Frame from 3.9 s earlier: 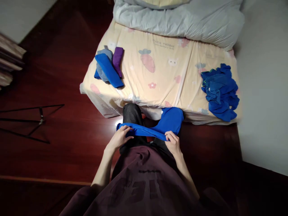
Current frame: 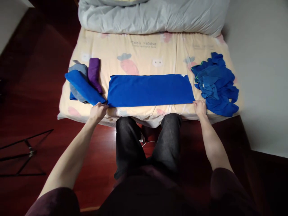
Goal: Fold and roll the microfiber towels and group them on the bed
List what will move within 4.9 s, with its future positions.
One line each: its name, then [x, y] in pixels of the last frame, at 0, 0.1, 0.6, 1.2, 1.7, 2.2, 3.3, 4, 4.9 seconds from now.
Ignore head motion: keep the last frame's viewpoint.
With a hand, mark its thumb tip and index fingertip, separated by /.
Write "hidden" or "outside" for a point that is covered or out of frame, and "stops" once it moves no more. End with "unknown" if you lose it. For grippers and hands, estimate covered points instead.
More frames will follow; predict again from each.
left hand: [107, 108]/[110, 107] [106, 109]/[110, 108] [121, 99]/[122, 94] [133, 101]/[130, 93] [128, 99]/[125, 93] [118, 101]/[114, 95] [118, 104]/[118, 97] [117, 104]/[117, 97] [119, 106]/[119, 96]
right hand: [195, 104]/[192, 102] [195, 105]/[193, 104] [181, 99]/[181, 96] [140, 99]/[140, 92] [167, 97]/[171, 89] [184, 96]/[188, 90] [182, 93]/[183, 86] [136, 90]/[136, 85] [181, 81]/[182, 76]

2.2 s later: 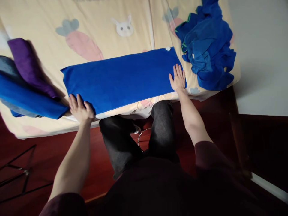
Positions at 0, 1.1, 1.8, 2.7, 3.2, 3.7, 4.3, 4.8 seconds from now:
left hand: [87, 102]/[78, 95] [89, 105]/[86, 97] [87, 106]/[84, 97] [91, 108]/[85, 95] [90, 107]/[85, 96] [88, 106]/[85, 98] [86, 105]/[85, 97] [96, 75]/[85, 66]
right hand: [171, 75]/[175, 66] [168, 72]/[168, 62] [106, 82]/[104, 73] [164, 54]/[164, 46] [165, 68]/[165, 58] [168, 61]/[171, 53] [157, 74]/[158, 64] [158, 76]/[158, 66]

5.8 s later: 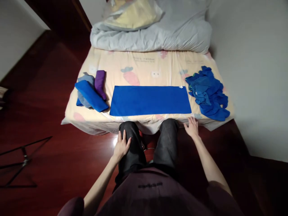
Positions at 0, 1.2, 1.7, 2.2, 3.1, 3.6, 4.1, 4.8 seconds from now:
left hand: [130, 139]/[128, 131] [132, 140]/[125, 132] [133, 139]/[126, 131] [134, 139]/[127, 130] [135, 134]/[131, 127] [150, 97]/[152, 96] [152, 87]/[153, 86] [153, 84]/[153, 83]
right hand: [185, 123]/[187, 117] [149, 121]/[152, 114] [151, 118]/[153, 111] [149, 118]/[152, 111] [148, 121]/[151, 113] stops

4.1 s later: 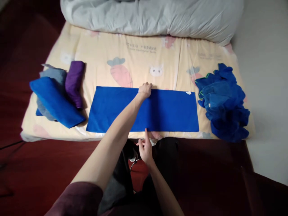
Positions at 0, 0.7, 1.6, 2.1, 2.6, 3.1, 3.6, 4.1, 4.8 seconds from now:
blue microfiber towel: [145, 110] [145, 111] [181, 138] hidden hidden hidden [128, 125] [138, 107] [140, 112]
left hand: [150, 90]/[151, 88] [150, 86]/[150, 84] [114, 6]/[108, 12] unknown
right hand: [140, 140]/[145, 129] [141, 143]/[144, 132] [258, 165]/[247, 138] unknown

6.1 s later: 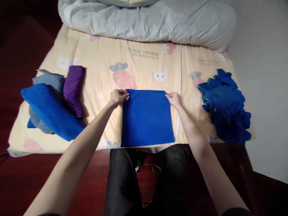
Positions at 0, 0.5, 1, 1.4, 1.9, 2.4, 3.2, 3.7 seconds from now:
blue microfiber towel: [147, 117] [147, 114] [147, 114] [147, 109] [147, 111] stops
left hand: [130, 95]/[127, 93] [125, 89]/[124, 89] [129, 91]/[127, 91] [129, 83]/[126, 81] [141, 94]/[136, 85] [134, 133]/[132, 121] [112, 164]/[115, 155] [120, 156]/[118, 146]
right hand: [165, 95]/[166, 96] [166, 88]/[165, 92] [160, 92]/[163, 92] [164, 85]/[165, 84] [158, 94]/[161, 86] [163, 127]/[166, 117] [192, 154]/[185, 148] [178, 145]/[175, 143]

